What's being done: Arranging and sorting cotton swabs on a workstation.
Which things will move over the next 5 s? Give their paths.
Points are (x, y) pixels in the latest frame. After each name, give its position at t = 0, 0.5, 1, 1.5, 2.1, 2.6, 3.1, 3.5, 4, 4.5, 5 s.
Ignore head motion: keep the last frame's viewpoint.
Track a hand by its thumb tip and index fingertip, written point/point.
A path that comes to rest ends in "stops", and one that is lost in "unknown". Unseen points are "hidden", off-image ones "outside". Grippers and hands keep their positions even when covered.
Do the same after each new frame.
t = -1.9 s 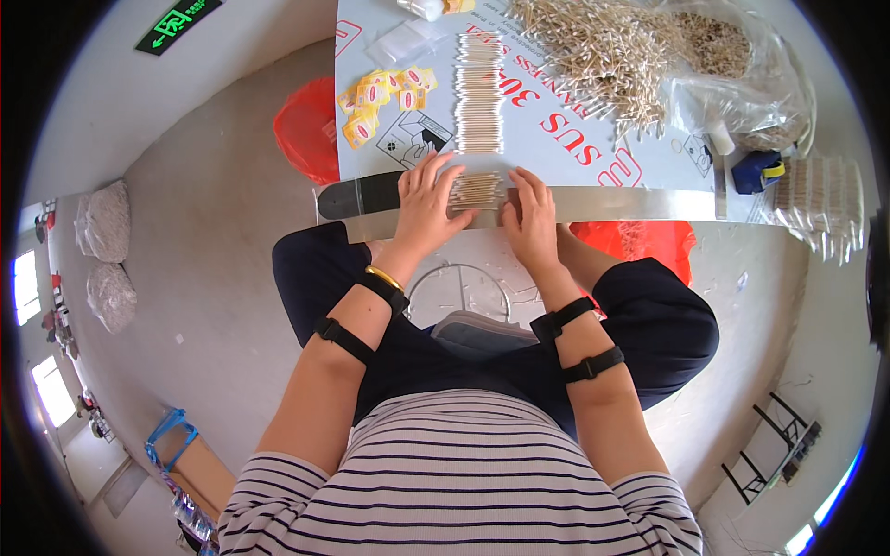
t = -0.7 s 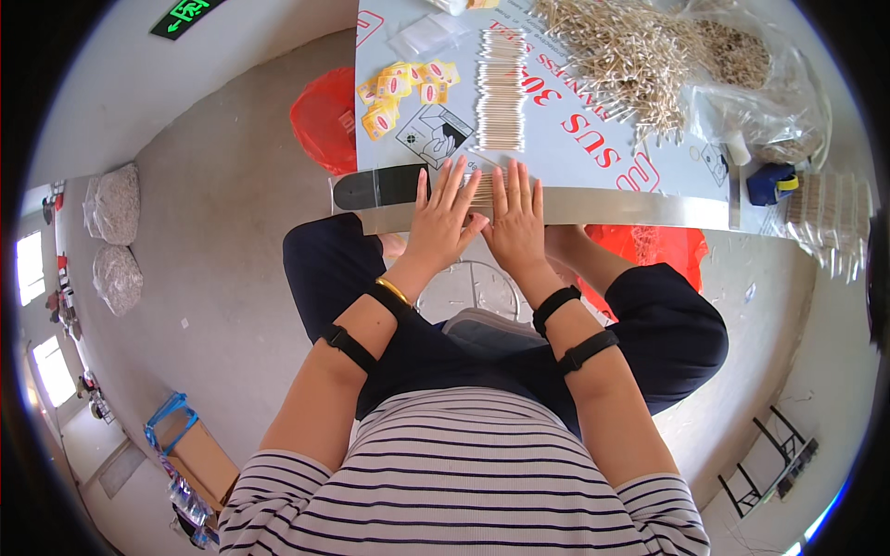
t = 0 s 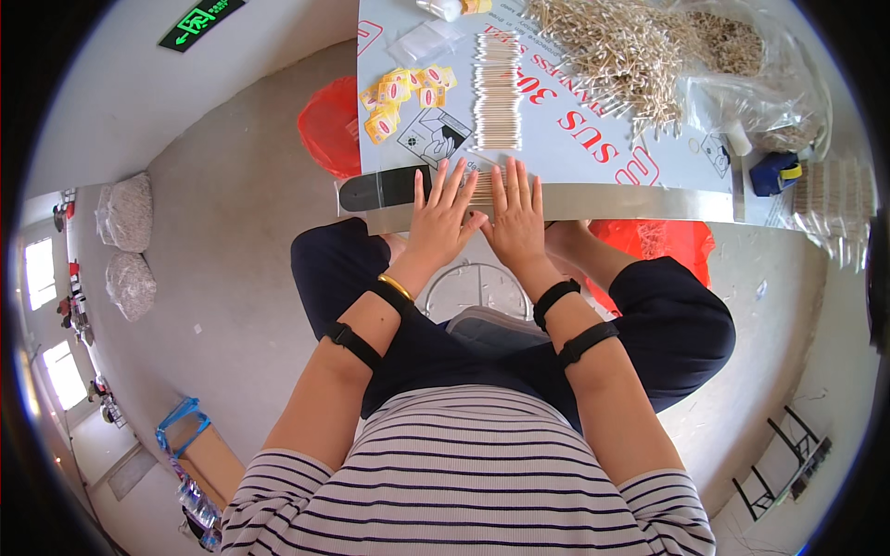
left hand: (484, 216)/(474, 171) (479, 224)/(467, 184) (480, 231)/(466, 195) (482, 210)/(470, 169) (482, 194)/(474, 164) (479, 210)/(455, 166) (485, 211)/(456, 165) (480, 217)/(450, 171) unknown

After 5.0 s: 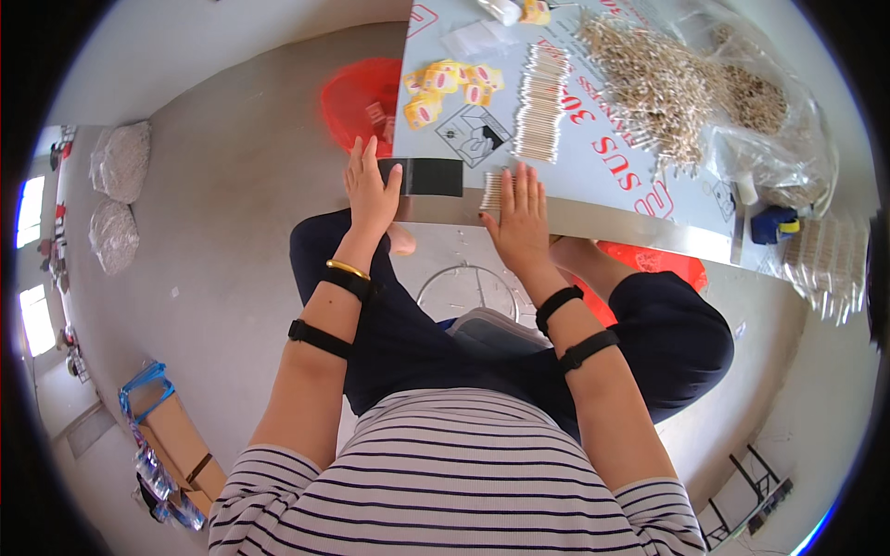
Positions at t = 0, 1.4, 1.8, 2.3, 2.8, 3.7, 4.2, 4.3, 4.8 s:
small bunch of cotton swabs: (501, 193) (439, 176) (437, 175) (435, 175) (439, 175) (437, 175) (425, 177) (423, 177) (408, 177)
yellow paper label: hidden (412, 120) (423, 171) (430, 169) (431, 172) (431, 173) (418, 176) (415, 175) (401, 176)
left hand: (401, 165)/(372, 136) (412, 119)/(404, 120) (415, 165)/(410, 162) (432, 167)/(426, 153) (393, 196)/(400, 156) (401, 197)/(405, 159) (402, 199)/(405, 159) (402, 198)/(408, 158) (371, 163)/(382, 176)
right hand: (480, 214)/(508, 170) (428, 197)/(443, 152) (428, 196)/(445, 151) (427, 196)/(444, 151) (429, 196)/(445, 150) (425, 196)/(444, 150) (409, 202)/(429, 154) (406, 202)/(427, 153) (391, 201)/(414, 152)

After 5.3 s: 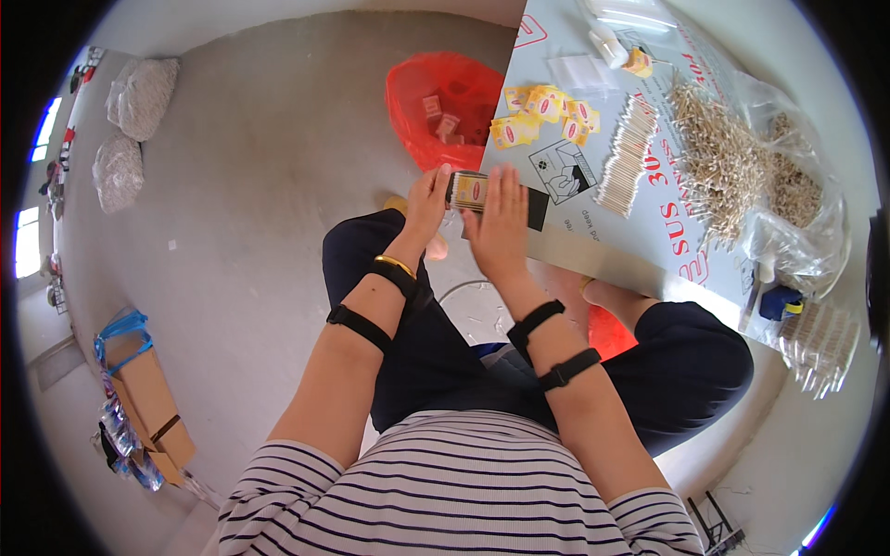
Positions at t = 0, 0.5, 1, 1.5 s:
left hand: (446, 164)/(458, 174) (448, 163)/(455, 185) (450, 161)/(460, 180) (456, 173)/(428, 153)
right hand: (462, 212)/(497, 169) (471, 224)/(509, 179) (463, 223)/(505, 178) (516, 235)/(527, 195)

